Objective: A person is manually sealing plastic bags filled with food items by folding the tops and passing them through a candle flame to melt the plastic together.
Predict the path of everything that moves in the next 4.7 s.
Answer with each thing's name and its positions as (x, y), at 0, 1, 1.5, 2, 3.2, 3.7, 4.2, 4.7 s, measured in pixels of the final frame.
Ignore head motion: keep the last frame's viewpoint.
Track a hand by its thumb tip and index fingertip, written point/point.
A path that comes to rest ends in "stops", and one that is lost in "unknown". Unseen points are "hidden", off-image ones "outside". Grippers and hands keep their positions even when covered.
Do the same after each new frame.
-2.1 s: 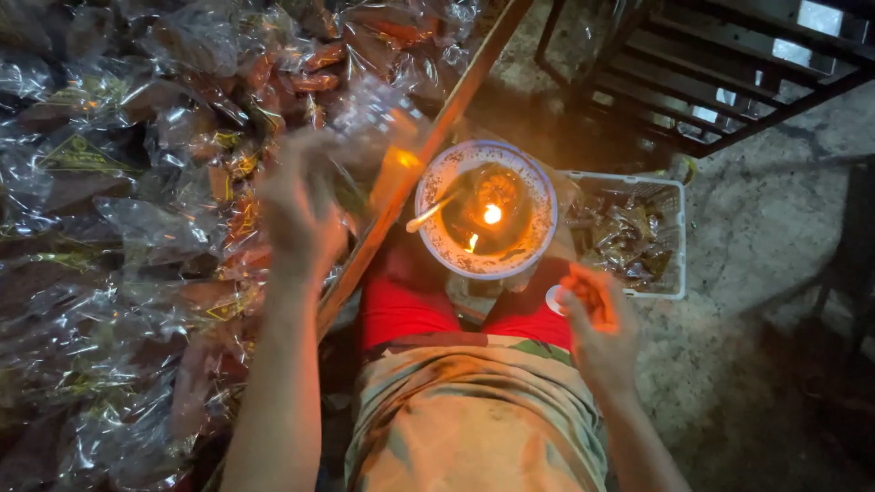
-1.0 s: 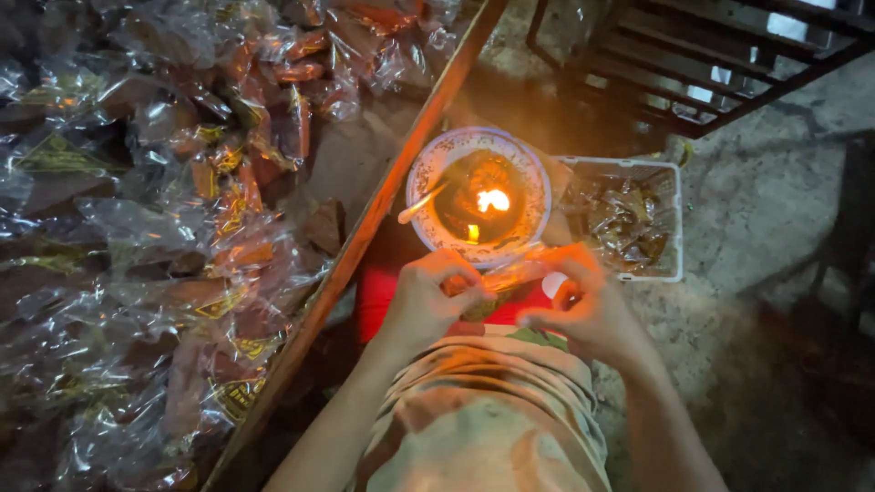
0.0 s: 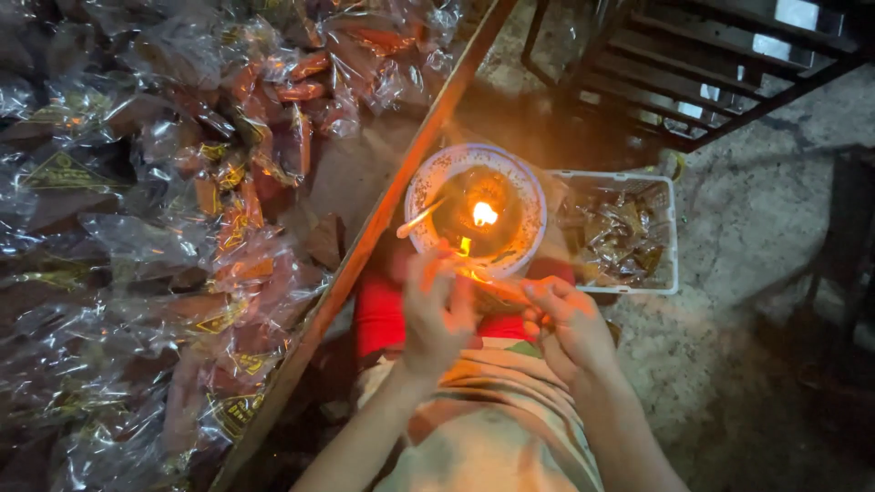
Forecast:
clear plastic packet of brown food: (492, 290) (485, 278) (483, 310) (576, 287) hidden hidden hidden hidden
clear plastic packet of brown food: hidden hidden hidden hidden (493, 316) (502, 318) (498, 306) (487, 299)
left hand: (465, 273)/(461, 265) (492, 279)/(490, 283) (508, 335)/(496, 276) (432, 263)/(430, 219) (486, 314)/(483, 315) (492, 326)/(486, 288) (474, 283)/(483, 279) (467, 282)/(456, 284)
right hand: (527, 285)/(538, 301) (525, 272)/(526, 275) (492, 310)/(506, 304) (573, 286)/(576, 306) (520, 283)/(519, 322) (585, 259)/(590, 248) (569, 271)/(577, 271) (523, 291)/(531, 310)

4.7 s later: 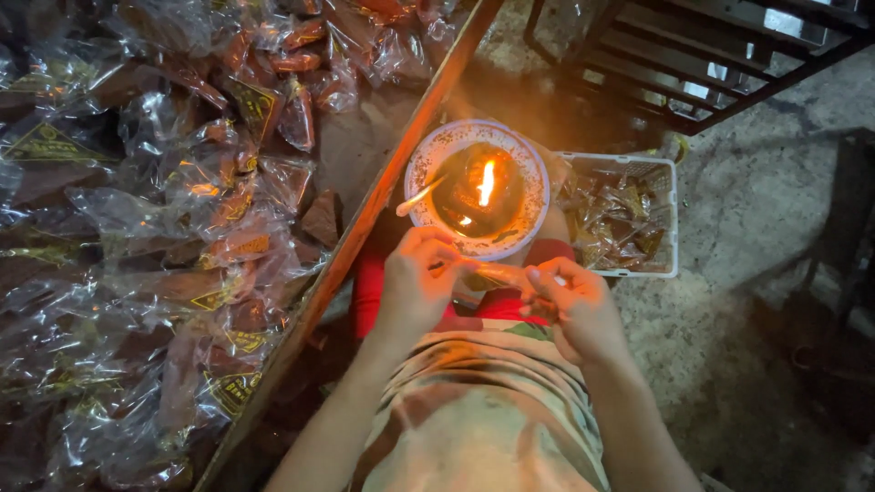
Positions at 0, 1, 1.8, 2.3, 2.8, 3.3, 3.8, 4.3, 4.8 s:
clear plastic packet of brown food: (489, 279) (499, 255) (496, 278) (510, 310) hidden hidden hidden hidden hidden
clear plastic packet of brown food: (256, 107) (256, 107) (256, 107) (256, 107) (236, 100) (462, 280) (501, 282) (506, 295) (506, 282)
left hand: (470, 262)/(458, 263) (507, 273)/(494, 291) (518, 288)/(506, 279) (504, 322)/(525, 278) (302, 104)/(265, 99) (461, 260)/(461, 251) (502, 291)/(487, 256) (501, 290)/(498, 288) (498, 297)/(496, 262)
right hand: (527, 271)/(534, 291) (586, 216)/(611, 195) (514, 259)/(515, 253) (502, 289)/(496, 291) (597, 273)/(582, 279) (467, 314)/(488, 252) (597, 266)/(564, 228) (537, 302)/(554, 304) (551, 275)/(542, 280)

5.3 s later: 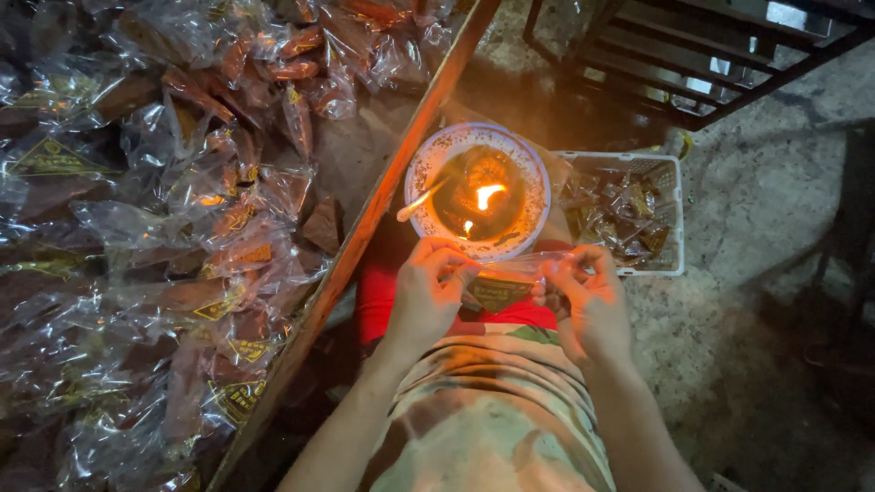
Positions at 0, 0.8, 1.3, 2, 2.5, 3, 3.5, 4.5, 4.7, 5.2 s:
clear plastic packet of brown food: (500, 284) (488, 276) (483, 247) (473, 243) (490, 293) (488, 291) (606, 241) hidden hidden hidden
clear plastic packet of brown food: (297, 122) (297, 122) (297, 122) (297, 122) (297, 122) (297, 122) (297, 122) (463, 324) (484, 334) (498, 306)
left hand: (482, 267)/(472, 275) (462, 251)/(456, 262) (491, 267)/(482, 275) (480, 239)/(479, 258) (519, 316)/(502, 270) (493, 313)/(494, 268) (315, 180)/(316, 161) (453, 303)/(447, 292) (490, 321)/(489, 293) (507, 298)/(503, 300)
right hand: (553, 265)/(570, 260) (527, 276)/(537, 296) (578, 257)/(591, 241) (545, 269)/(547, 258) (505, 278)/(512, 299) (493, 307)/(514, 270) (612, 273)/(628, 272) (468, 306)/(462, 298) (507, 294)/(501, 299) (524, 300)/(544, 243)

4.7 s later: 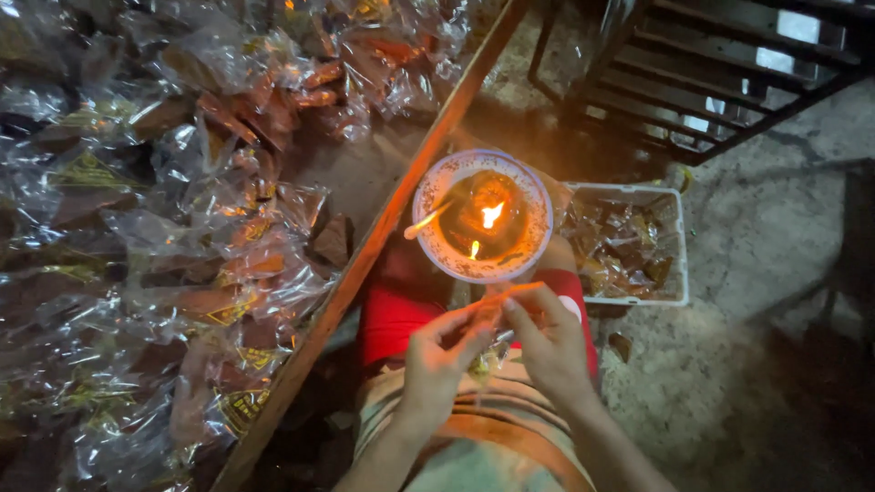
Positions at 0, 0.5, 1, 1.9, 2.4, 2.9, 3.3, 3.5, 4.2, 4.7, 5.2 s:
clear plastic packet of brown food: (485, 342) (500, 315) (506, 304) (483, 293) (493, 263) (484, 255) (497, 306) (515, 324) hidden hidden hidden
clear plastic packet of brown food: (350, 120) (350, 120) (350, 120) (350, 120) (350, 120) (350, 120) (350, 120) (350, 120) (296, 102) (450, 268) (483, 307)
left hand: (491, 327)/(491, 302) (508, 308)/(505, 309) (490, 315)/(495, 294) (467, 269)/(453, 278) (506, 288)/(491, 283) (501, 268)/(490, 271) (497, 334)/(504, 295) (494, 329)/(525, 287) (277, 109)/(285, 107) (462, 281)/(448, 251) (479, 313)/(488, 303)
right hand: (508, 302)/(503, 307) (525, 307)/(545, 255) (527, 310)/(553, 279) (513, 290)/(518, 306) (558, 274)/(582, 294) (542, 274)/(546, 284) (507, 288)/(517, 310) (511, 310)/(517, 334) (594, 302)/(582, 301) (462, 301)/(474, 259) (517, 291)/(510, 298)

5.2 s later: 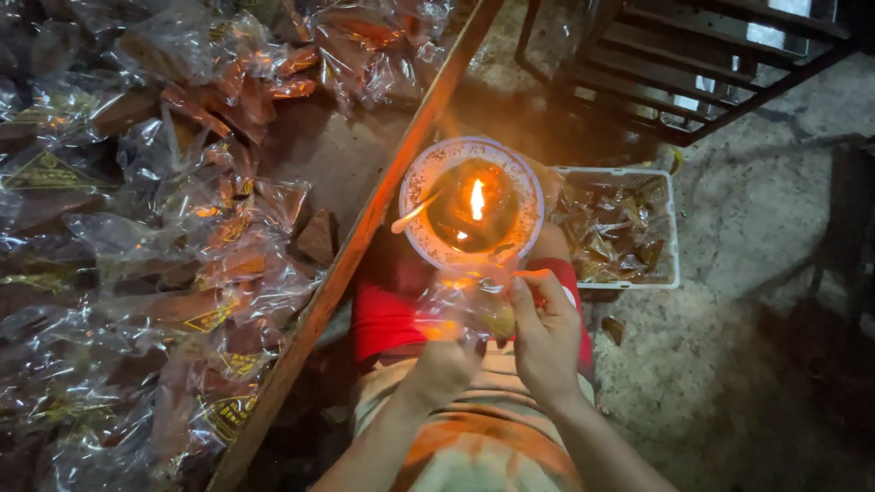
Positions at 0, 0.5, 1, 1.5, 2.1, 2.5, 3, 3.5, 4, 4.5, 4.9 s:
clear plastic packet of brown food: (476, 306) (519, 300) (497, 322) (499, 314) (511, 334) (503, 304) (500, 311) (494, 297) (501, 302) (471, 251) (473, 257)
left hand: (472, 312)/(481, 302) (508, 322)/(490, 285) (495, 293)/(481, 292) (499, 303)/(490, 276) (503, 341)/(497, 338) (495, 313)/(492, 291) (486, 305)/(483, 308) (472, 284)/(467, 290) (497, 316)/(493, 275) (469, 240)/(474, 280) (484, 247)/(483, 273)
right hand: (510, 289)/(503, 296) (507, 319)/(504, 296) (493, 330)/(504, 296) (508, 318)/(514, 296) (554, 284)/(561, 280) (549, 292)/(562, 274) (527, 299)/(534, 297) (531, 290)/(537, 272) (513, 291)/(530, 297) (578, 280)/(576, 280) (543, 285)/(544, 280)

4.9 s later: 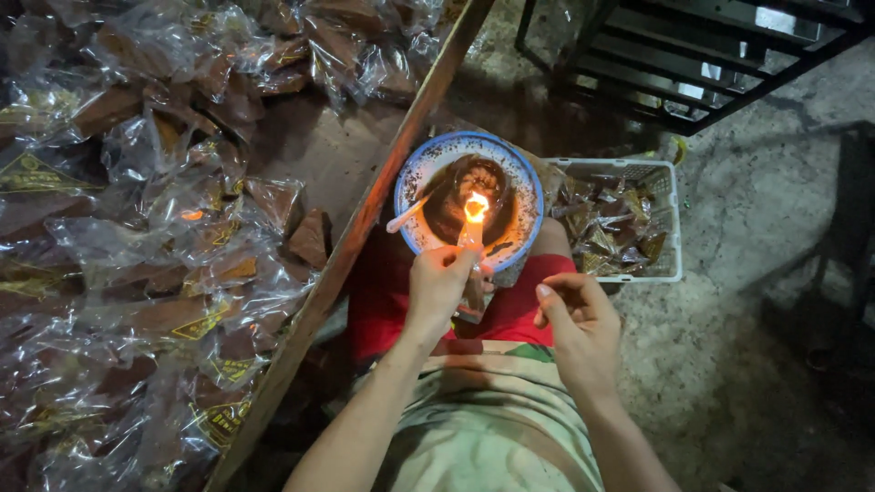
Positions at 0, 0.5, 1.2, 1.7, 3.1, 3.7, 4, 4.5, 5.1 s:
clear plastic packet of brown food: (472, 260) (496, 300) hidden hidden hidden hidden hidden hidden hidden
clear plastic packet of brown food: (273, 202) (273, 202) (264, 189) (256, 177) (494, 316) (487, 317) (493, 319) (491, 309) (493, 305)
left hand: (483, 249)/(482, 276) (511, 317)/(504, 292) (314, 198)/(308, 188) (256, 188)/(198, 161) (472, 305)/(469, 296) (459, 296)/(461, 288) (470, 303)/(472, 291) (475, 298)/(472, 291) (480, 308)/(478, 305)
right hand: (544, 288)/(545, 283) (507, 273)/(513, 298) (625, 280)/(624, 286) (555, 296)/(555, 288) (542, 306)/(568, 262) (542, 339)/(561, 284) (544, 339)/(555, 289) (542, 309)/(560, 268) (516, 310)/(525, 295)

